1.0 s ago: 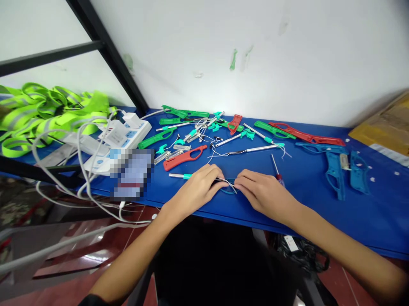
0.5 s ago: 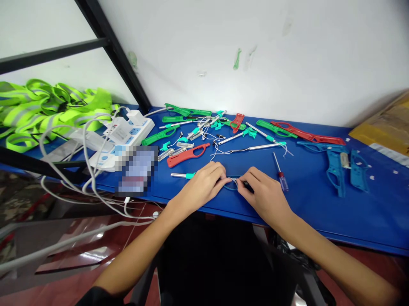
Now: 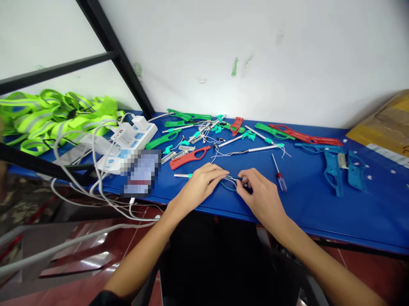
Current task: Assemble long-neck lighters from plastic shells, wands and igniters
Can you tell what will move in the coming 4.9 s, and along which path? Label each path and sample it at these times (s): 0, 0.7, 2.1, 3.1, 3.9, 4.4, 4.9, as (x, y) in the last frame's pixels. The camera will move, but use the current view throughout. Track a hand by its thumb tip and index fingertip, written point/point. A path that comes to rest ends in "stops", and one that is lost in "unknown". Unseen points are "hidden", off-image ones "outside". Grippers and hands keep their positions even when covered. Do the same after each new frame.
blue lighter shell half: (233, 184) (233, 185) (232, 183) (246, 182) (242, 181) (234, 182) (235, 184)
teal plastic trigger: (251, 136) (251, 136) (251, 136) (256, 138) (232, 182) (225, 173) (223, 172)
left hand: (226, 177)/(231, 175) (227, 190)/(230, 177) (216, 182)/(224, 179) (217, 184)/(222, 173) (225, 185)/(234, 177) (219, 176)/(228, 170) (218, 176)/(226, 166)
right hand: (240, 179)/(238, 180) (241, 183)/(233, 181) (236, 186)/(233, 182) (258, 140)/(251, 139) (246, 181)/(238, 181) (234, 182)/(233, 181) (240, 174)/(236, 179)

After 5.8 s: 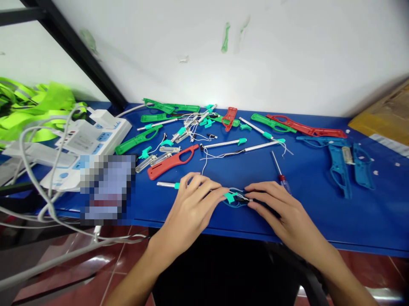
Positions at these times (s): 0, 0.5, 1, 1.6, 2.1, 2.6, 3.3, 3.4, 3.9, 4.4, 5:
metal wand with teal collar and wires: (177, 185) (181, 187) (179, 188) (177, 191) stops
teal plastic trigger: (230, 197) (239, 198) (236, 201) (235, 201) (237, 202) (237, 199) (240, 202) (239, 202) (240, 202) (236, 201) (236, 202)
left hand: (220, 196)/(230, 191) (223, 195)/(237, 195) (229, 197)/(231, 198) (230, 197)/(226, 199) (233, 197)/(227, 199) (231, 194)/(230, 195) (235, 197)/(228, 199) (235, 198)/(227, 200) (234, 200)/(231, 202) stops
right hand: (251, 203)/(244, 198) (258, 202)/(250, 201) (256, 203)/(249, 204) (257, 205)/(249, 203) (253, 204)/(250, 205) (258, 209)/(247, 207) (256, 207)/(240, 203) (260, 207)/(237, 202) (248, 207)/(242, 202) (252, 209)/(240, 209) (263, 213)/(240, 195)

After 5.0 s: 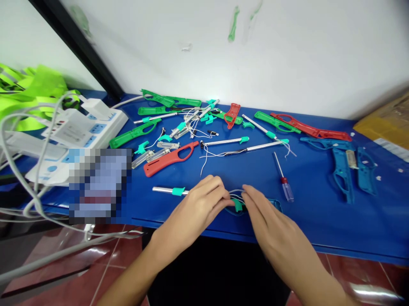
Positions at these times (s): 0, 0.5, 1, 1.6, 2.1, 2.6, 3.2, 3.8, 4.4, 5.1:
left hand: (233, 202)/(230, 206) (234, 201)/(231, 205) (234, 202)/(233, 201) (234, 199)/(237, 197) (233, 201)/(237, 200) (233, 201)/(236, 203) (234, 201)/(233, 203) (233, 200)/(230, 202) (229, 208)/(232, 197) (225, 210)/(229, 204)
right hand: (265, 217)/(241, 197) (264, 216)/(240, 203) (248, 200)/(243, 202) (247, 202)/(243, 200) (247, 201)/(242, 200) (249, 204)/(240, 197) (249, 209)/(238, 197) (242, 212)/(237, 199) (242, 214)/(235, 198) (243, 215)/(233, 198)

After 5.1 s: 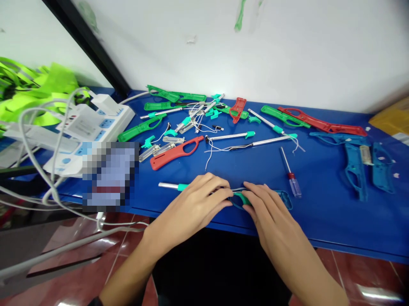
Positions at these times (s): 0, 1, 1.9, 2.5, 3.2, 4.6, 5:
blue lighter shell half: (248, 200) (247, 198) (248, 198) (248, 198) (249, 200) (264, 202) (264, 205)
metal wand with teal collar and wires: (182, 187) (183, 187) (183, 187) (184, 187) (183, 187) (190, 185) (192, 186)
teal plastic trigger: (243, 199) (243, 199) (245, 198) (246, 200) (249, 201) (253, 199) (255, 204)
left hand: (230, 204)/(234, 198) (231, 204)/(235, 195) (230, 202)/(235, 196) (232, 202)/(235, 197) (229, 201)/(232, 202) (249, 193)/(244, 197) (250, 196)/(248, 202)
right hand: (248, 209)/(238, 192) (250, 211)/(237, 192) (245, 197)/(242, 196) (248, 195)/(246, 198) (250, 194)/(246, 199) (271, 211)/(266, 206) (271, 212)/(266, 209)

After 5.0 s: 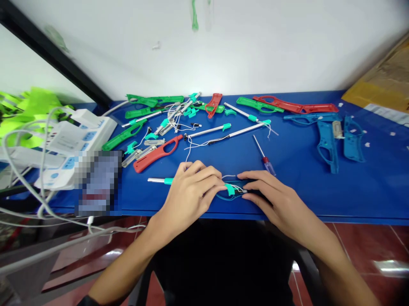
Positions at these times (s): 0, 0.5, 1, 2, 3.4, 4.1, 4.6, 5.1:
blue lighter shell half: (239, 190) (239, 188) (232, 186) (226, 188) (227, 186) (224, 190) stops
metal wand with teal collar and wires: (168, 181) (168, 179) (166, 179) (161, 187) (155, 187) stops
left hand: (224, 183)/(225, 189) (222, 182)/(222, 185) (215, 199)/(218, 177) (203, 193)/(207, 179) (201, 189)/(206, 182) (202, 190)/(206, 183) stops
right hand: (246, 195)/(242, 193) (245, 195)/(241, 192) (251, 196)/(224, 187) (235, 200)/(222, 186) (216, 187)/(210, 186) stops

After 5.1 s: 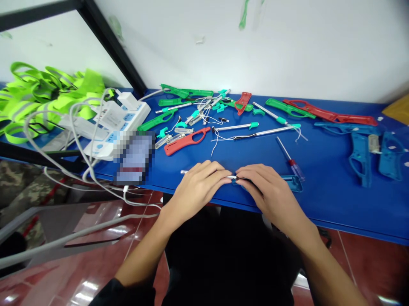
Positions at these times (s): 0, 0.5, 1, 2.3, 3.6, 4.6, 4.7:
blue lighter shell half: (252, 183) (252, 183) (251, 183) (265, 184) (262, 185) (239, 167) (240, 167)
metal wand with teal collar and wires: (185, 172) (188, 171) (190, 172) (189, 172) (188, 174) (166, 171) (166, 170)
teal plastic trigger: hidden hidden hidden (259, 183) (256, 184) (228, 167) (229, 167)
left hand: (230, 181)/(233, 176) (228, 181)/(235, 175) (226, 181)/(235, 175) (230, 182)/(234, 171) (229, 181)/(238, 178) (211, 168)/(212, 167) (211, 168)/(211, 166)
right hand: (240, 180)/(236, 180) (241, 180)/(236, 180) (242, 181)/(236, 180) (268, 193)/(261, 178) (267, 194)/(258, 178) (196, 125)/(195, 130) (199, 125)/(199, 130)

